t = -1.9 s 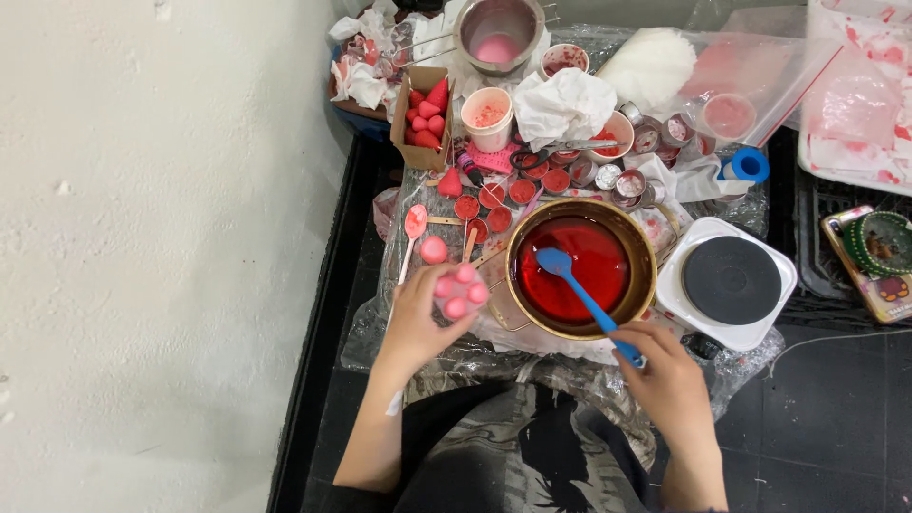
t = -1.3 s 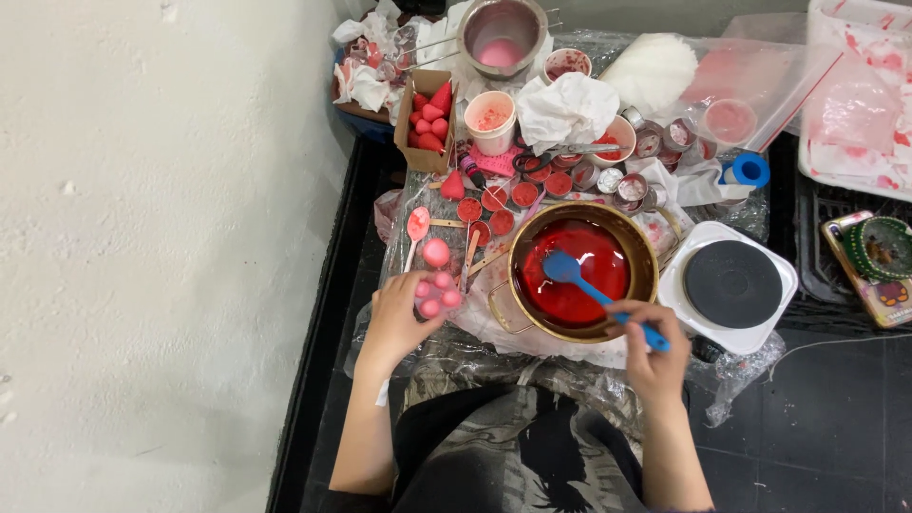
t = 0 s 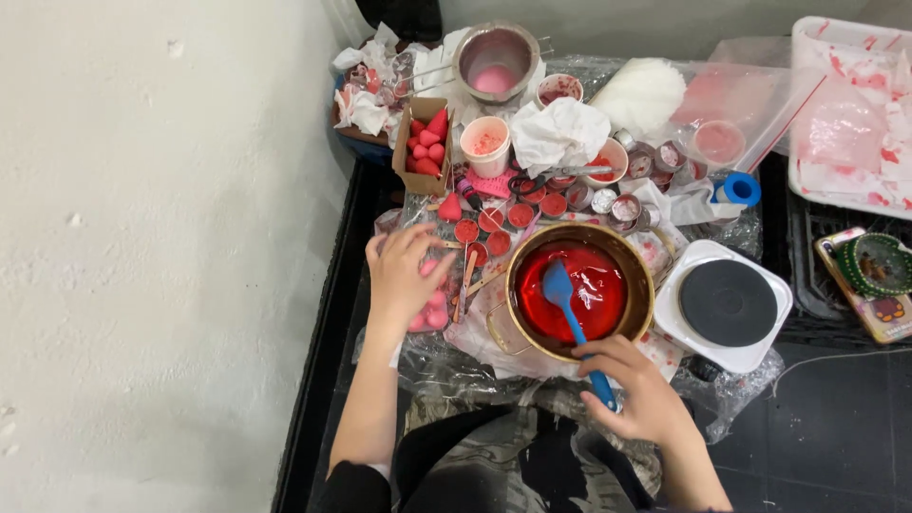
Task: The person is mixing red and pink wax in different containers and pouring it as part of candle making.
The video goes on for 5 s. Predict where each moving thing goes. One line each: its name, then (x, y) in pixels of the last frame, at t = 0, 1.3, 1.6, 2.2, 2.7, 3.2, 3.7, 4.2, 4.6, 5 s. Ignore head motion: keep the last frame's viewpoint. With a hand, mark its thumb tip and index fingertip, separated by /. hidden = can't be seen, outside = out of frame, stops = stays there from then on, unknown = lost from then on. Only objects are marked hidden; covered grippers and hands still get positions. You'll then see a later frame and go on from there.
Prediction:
steel melting pot with pink wax: (496, 63) (533, 52) (521, 48) (454, 42) (427, 20) (426, 26) (438, 35) (594, 101) (736, 260) (753, 288)
large white paper towel: (439, 68) (439, 68) (456, 81) (482, 100) (483, 98) (473, 103) (498, 77) (480, 75) stops
left hand: (452, 259)/(437, 248) (475, 79)/(470, 66) (470, 79)/(460, 62) (415, 83)/(405, 72) (395, 68)/(384, 56) (393, 70)/(382, 63) (404, 74)/(392, 64) (538, 126)/(528, 109) (657, 245)/(664, 227) (680, 272)/(689, 250)
right hand: (585, 398)/(586, 377) (616, 312)/(613, 300) (605, 311)/(600, 299) (487, 94)/(505, 55) (508, 89)/(514, 77) (500, 91)/(519, 44) (484, 122)/(484, 111) (663, 195)/(670, 142) (804, 334)/(847, 305) (816, 339)/(843, 317)

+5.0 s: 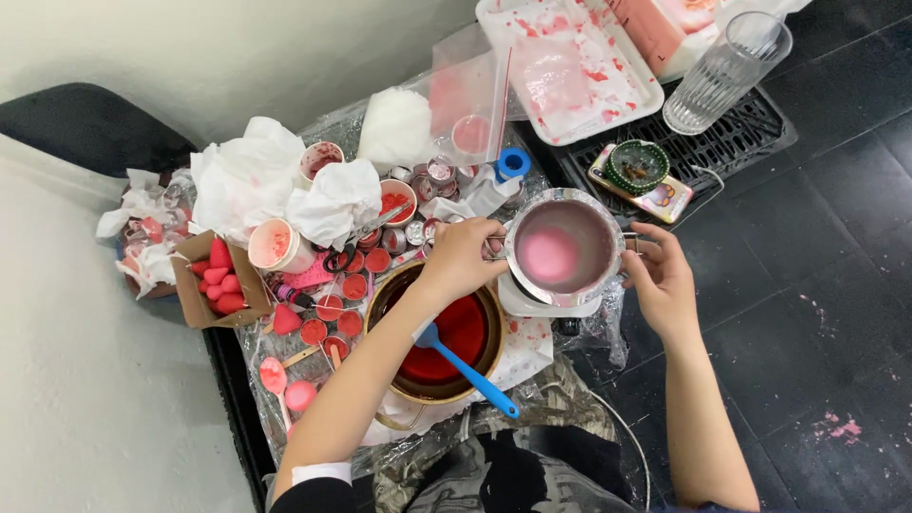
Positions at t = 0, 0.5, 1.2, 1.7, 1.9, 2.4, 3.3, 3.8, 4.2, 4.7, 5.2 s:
steel melting pot with pink wax: (563, 247) (567, 254) (571, 255) stops
left hand: (506, 265)/(502, 241) (514, 286)/(508, 258) (516, 286)/(511, 246) (517, 288)/(511, 249) (519, 289)/(513, 254) (535, 298)/(541, 254) (544, 315)/(542, 293) (537, 312)/(542, 258) (497, 297)/(492, 236) (486, 301)/(481, 242) (474, 275)/(475, 245)
right hand: (629, 255)/(637, 226) (626, 279)/(639, 259) (588, 319)/(585, 308) (609, 304)/(607, 284) (618, 289)/(609, 272) (631, 294)/(613, 266) (598, 294)/(598, 294) (635, 305)/(644, 295) (569, 336)/(595, 342) (593, 331)/(555, 341) (585, 340)/(576, 345)

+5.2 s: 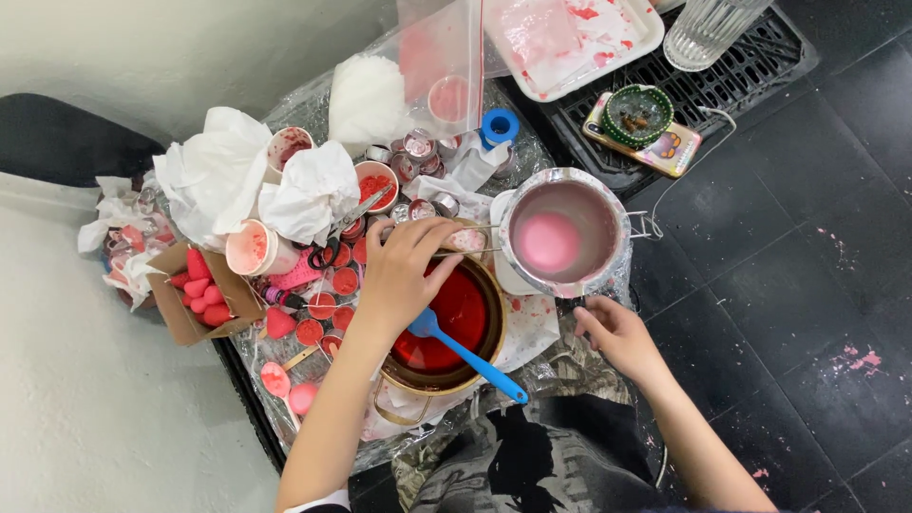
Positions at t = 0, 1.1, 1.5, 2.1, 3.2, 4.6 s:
blue silicone spatula: (466, 353) (466, 353) (453, 308) (473, 310) (483, 313) (444, 338)
steel melting pot with pink wax: (564, 231) (545, 235) stops
wax-stained wooden stick: (337, 358) (337, 358) (337, 358) (337, 358) (337, 351) (373, 343)
left hand: (458, 258)/(455, 226) (347, 322)/(323, 295) (401, 369)/(364, 347) (417, 369)/(392, 368) (339, 365)/(322, 359) (342, 344)/(329, 329)
right hand: (584, 309)/(576, 314) (521, 429)/(496, 368) (479, 343)/(477, 328) (496, 300)/(494, 315) (503, 312)/(502, 323) (453, 377)/(442, 365)

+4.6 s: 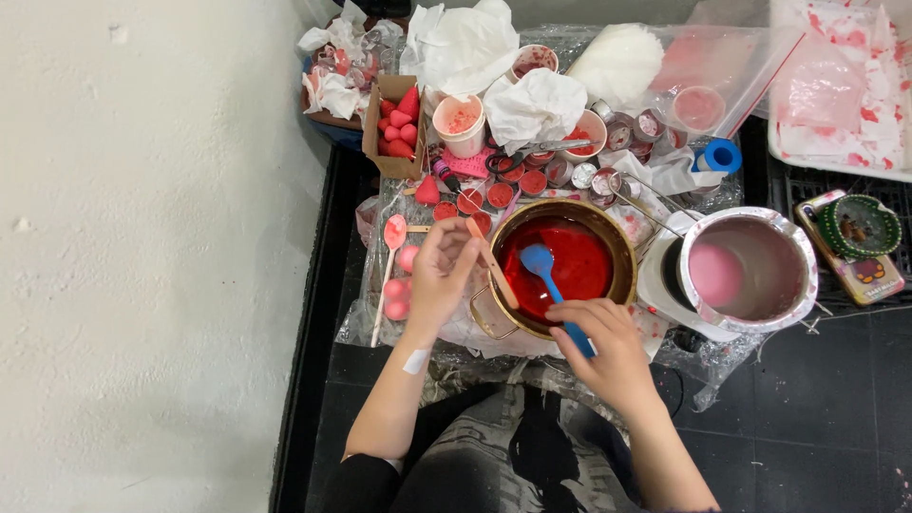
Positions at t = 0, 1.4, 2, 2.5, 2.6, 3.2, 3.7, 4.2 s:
steel melting pot with pink wax: (747, 268) (747, 268) (729, 260) stops
wax-stained wooden stick: (492, 262) (737, 255) (732, 254) (728, 249) (728, 248) (725, 249) (724, 252) (721, 262)
left hand: (475, 244)/(472, 225) (594, 224)/(600, 173) (634, 239)/(655, 208) (634, 242)/(656, 210) (633, 242)/(654, 212) stops
right hand: (554, 331)/(554, 315) (774, 243)/(775, 231) (771, 243)/(763, 242) (759, 252)/(756, 244) (762, 251)/(758, 244) (753, 252)/(751, 245) (750, 257)/(748, 254) (757, 278)/(750, 262)

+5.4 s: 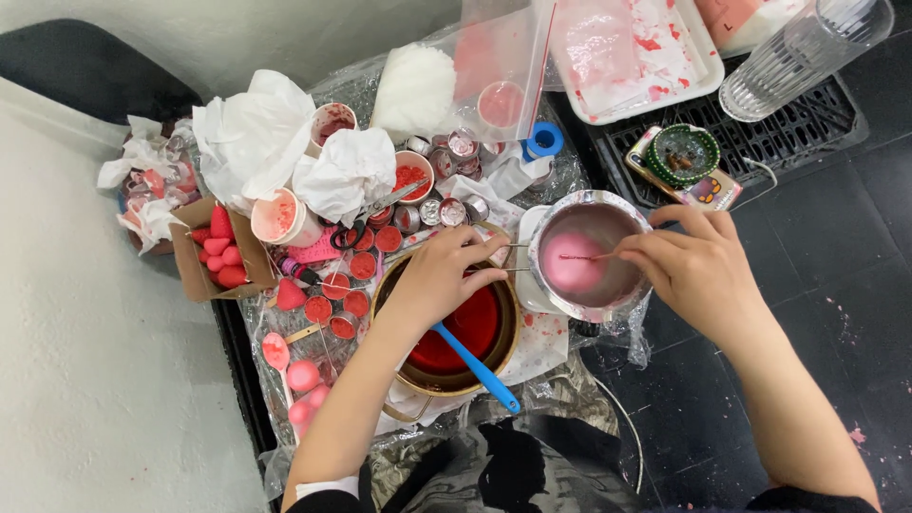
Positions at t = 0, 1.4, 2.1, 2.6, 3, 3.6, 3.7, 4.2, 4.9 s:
wax-stained wooden stick: (591, 258) (612, 252) (581, 252) (594, 244) (594, 250) (604, 268) (605, 270) (612, 256) (597, 253)
left hand: (504, 277)/(505, 242) (499, 282)/(502, 245) (507, 294)/(503, 255) (533, 292)/(521, 265) (530, 298)/(519, 274) stops
right hand: (631, 259)/(627, 249) (659, 256)/(653, 246) (587, 230)/(593, 227) (590, 237)/(602, 238) (593, 247)/(605, 250) (596, 271)/(608, 271) (596, 275)/(607, 272) (607, 255)/(612, 255) (598, 254)/(608, 248)

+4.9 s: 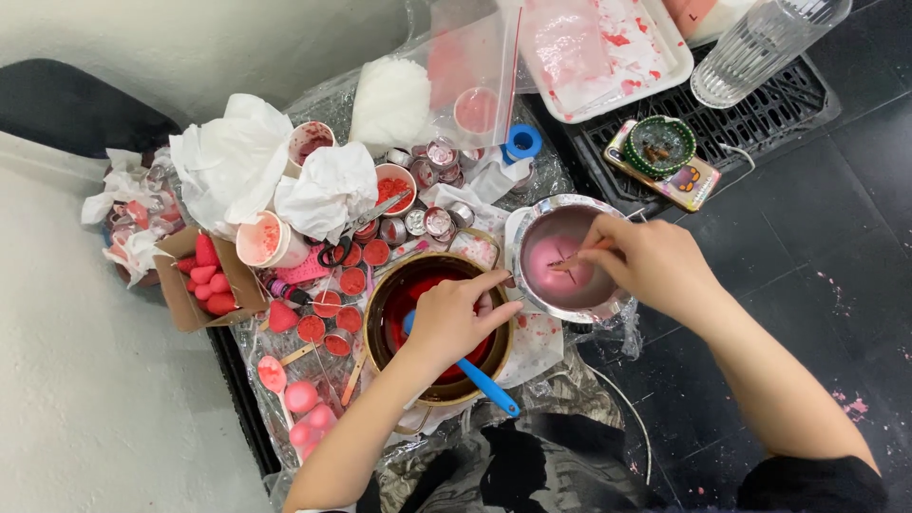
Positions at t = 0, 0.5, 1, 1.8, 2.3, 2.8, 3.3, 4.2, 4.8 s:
wax-stained wooden stick: (584, 255) (602, 248) (597, 259) (605, 266) (581, 271) (575, 259) (585, 266) (572, 268) (589, 278)
right hand: (585, 256)/(595, 249) (616, 250)/(624, 243) (612, 260)/(615, 247) (624, 255)/(624, 248) (596, 271)/(594, 261) (590, 258)/(589, 252) (603, 277)/(599, 264) (590, 278)/(583, 265) (605, 288)/(603, 274)

